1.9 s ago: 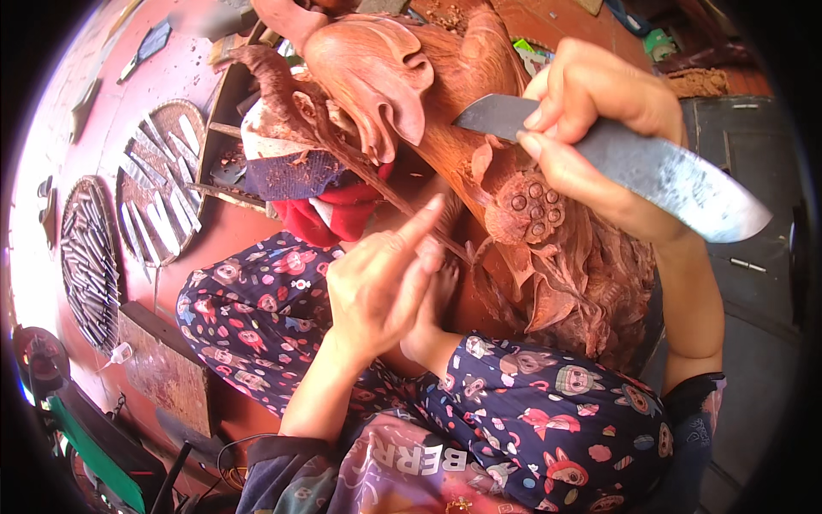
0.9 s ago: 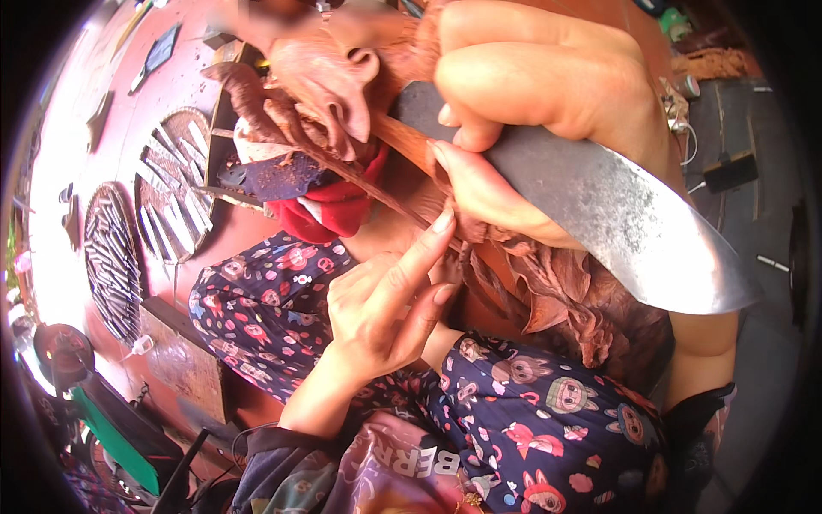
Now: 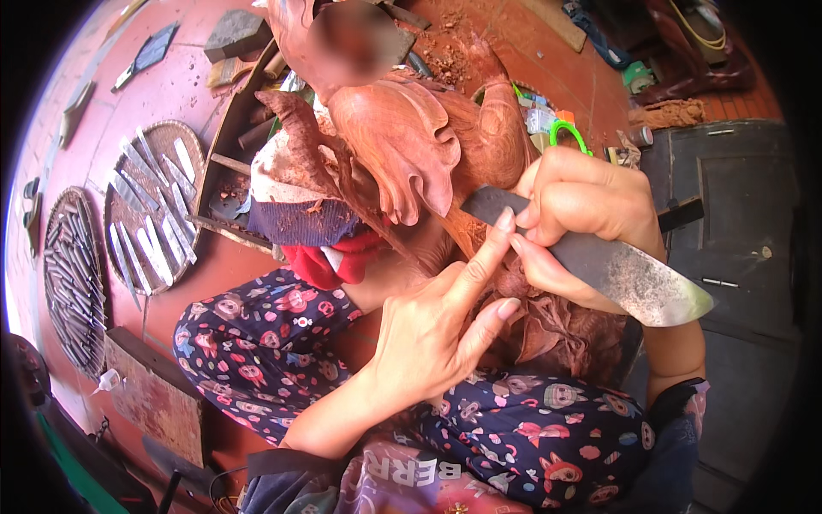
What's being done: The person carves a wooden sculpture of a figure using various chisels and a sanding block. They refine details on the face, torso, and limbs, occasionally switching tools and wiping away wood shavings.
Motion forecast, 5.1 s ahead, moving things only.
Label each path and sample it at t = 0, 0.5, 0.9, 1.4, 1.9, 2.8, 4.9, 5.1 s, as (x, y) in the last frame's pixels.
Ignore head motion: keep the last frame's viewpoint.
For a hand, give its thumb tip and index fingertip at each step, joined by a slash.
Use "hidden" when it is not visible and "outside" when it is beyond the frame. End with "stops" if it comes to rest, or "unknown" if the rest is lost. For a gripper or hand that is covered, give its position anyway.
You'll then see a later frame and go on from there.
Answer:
wide steel scraper blade: (591, 254) (599, 239) (605, 205) (624, 217) (630, 177) (637, 222) (637, 215) (635, 228)
left hand: (508, 295)/(498, 201) (525, 297)/(515, 197) (523, 287)/(504, 181) (530, 312)/(518, 207) (543, 398)/(575, 334) (683, 338)/(700, 232) (686, 351)/(670, 216) (674, 339)/(660, 224)
right hand: (524, 235)/(548, 233) (540, 222)/(570, 224) (531, 201)/(566, 202) (541, 213)/(576, 205) (653, 169)/(620, 151) (602, 213)/(600, 212) (602, 232)/(605, 227) (590, 224)/(592, 219)

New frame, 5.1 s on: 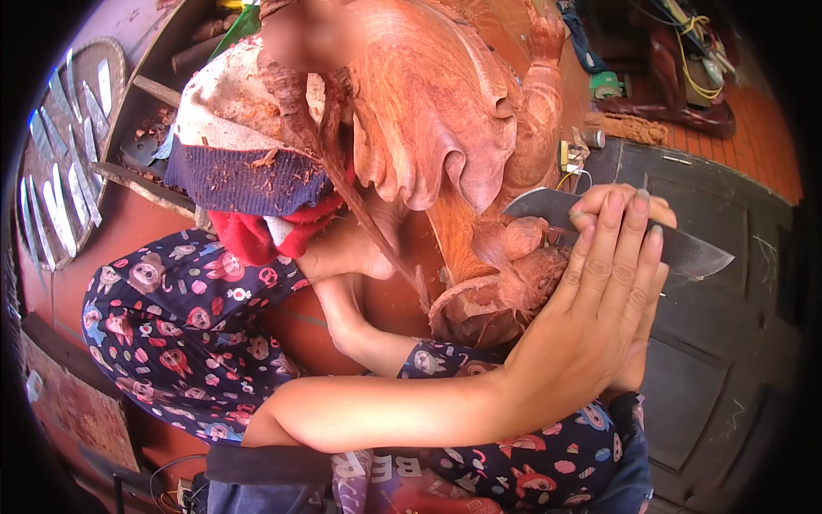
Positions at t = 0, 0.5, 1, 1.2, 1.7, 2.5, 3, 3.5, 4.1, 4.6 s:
wide steel scraper blade: (619, 229) (601, 195) (624, 221) (621, 211) (627, 226) (603, 174) (606, 190) (654, 195) (706, 260) (607, 330)
left hand: (637, 328)/(643, 231) (652, 335)/(648, 227) (656, 353)/(651, 229) (660, 349)/(653, 220) (653, 352)/(651, 232) (646, 351)/(671, 248) (655, 340)/(663, 218) (635, 336)/(670, 202) (553, 411)/(578, 380) (438, 372)/(415, 352)
right hand: (578, 215)/(578, 210) (582, 193)/(578, 197) (584, 200)/(584, 204) (580, 186)/(580, 192) (577, 203)/(576, 198) (558, 204)/(554, 193) (554, 198)/(549, 186) (554, 185)/(548, 177) (676, 260)/(646, 242) (542, 369)/(521, 289)

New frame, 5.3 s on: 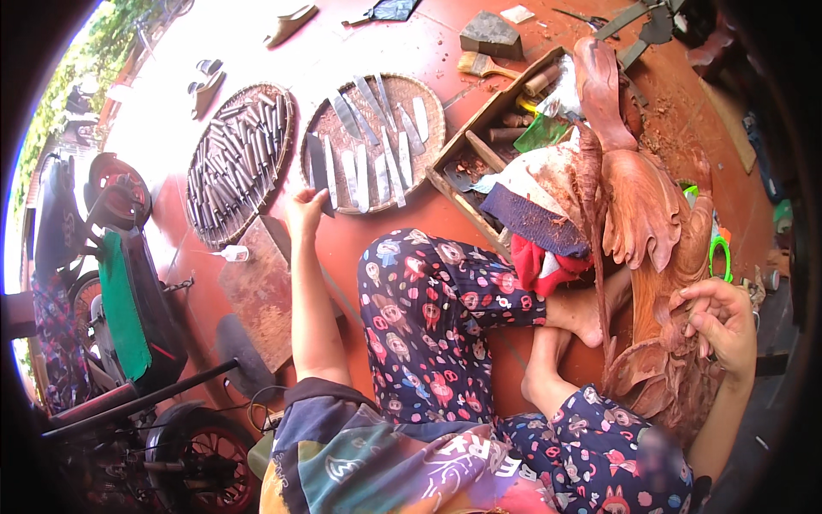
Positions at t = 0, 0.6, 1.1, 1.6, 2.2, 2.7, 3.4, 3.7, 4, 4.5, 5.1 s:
wide steel scraper blade: (317, 167) (341, 182) (356, 192) (311, 149) (309, 162) stops
long narrow steel scraper blade: (330, 171) (330, 171) (330, 171) (330, 171) (330, 171) (310, 204) hidden hidden hidden (286, 206) (724, 359)
left hand: (328, 191)/(323, 192) (341, 199)/(346, 200) (357, 219)/(357, 225) (316, 160)/(316, 168) (316, 158)/(304, 167) (321, 197)/(308, 199) (349, 222)/(338, 229) (315, 192)/(307, 196) (292, 187)/(285, 189) (277, 211)/(270, 216) (635, 360)/(663, 330)
right hand: (693, 315)/(686, 294) (697, 311)/(689, 294) (698, 304)/(690, 289) (700, 304)/(693, 293) (702, 307)/(694, 298) (702, 303)/(694, 292) (700, 304)/(692, 294) (697, 305)/(689, 295) (710, 320)/(701, 309) (707, 312)/(700, 297) (732, 369)/(710, 325)

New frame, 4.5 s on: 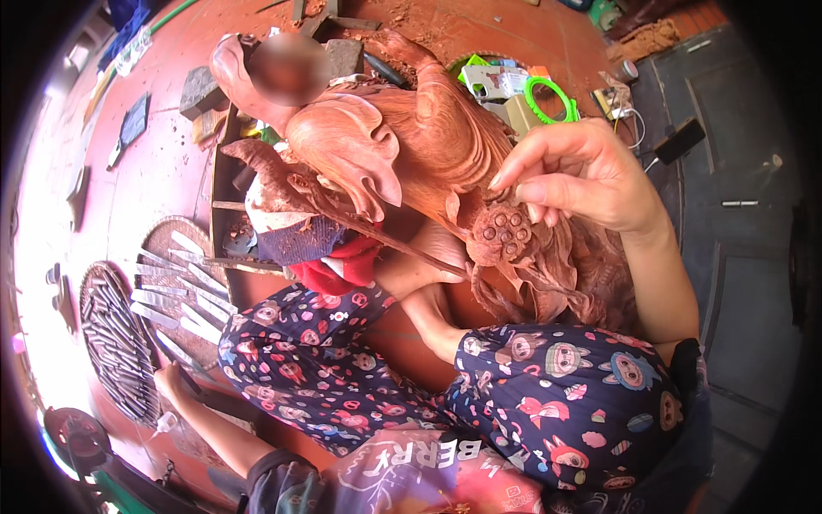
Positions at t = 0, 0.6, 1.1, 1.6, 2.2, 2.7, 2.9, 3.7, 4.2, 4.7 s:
long narrow steel scraper blade: (167, 360) (582, 245) (536, 220) (541, 163) (536, 200) (568, 197) (574, 191) (595, 205) (596, 156) (575, 167)
left hand: (169, 364)/(169, 372) (463, 314)/(457, 272) (460, 283)/(393, 194) (459, 277)/(405, 193) (480, 266)/(439, 169) (488, 268)/(449, 163) (499, 270)/(461, 164) (501, 285)/(447, 179) (587, 314)/(571, 180) (582, 307)/(530, 148)
right hand: (519, 193)/(494, 183) (604, 263)/(524, 218) (486, 207)/(491, 195) (472, 179)/(480, 169) (471, 189)/(496, 179) (473, 180)/(489, 175) (491, 181)/(510, 176) (488, 165)/(495, 158) (479, 159)/(474, 155) (483, 155)/(461, 119)

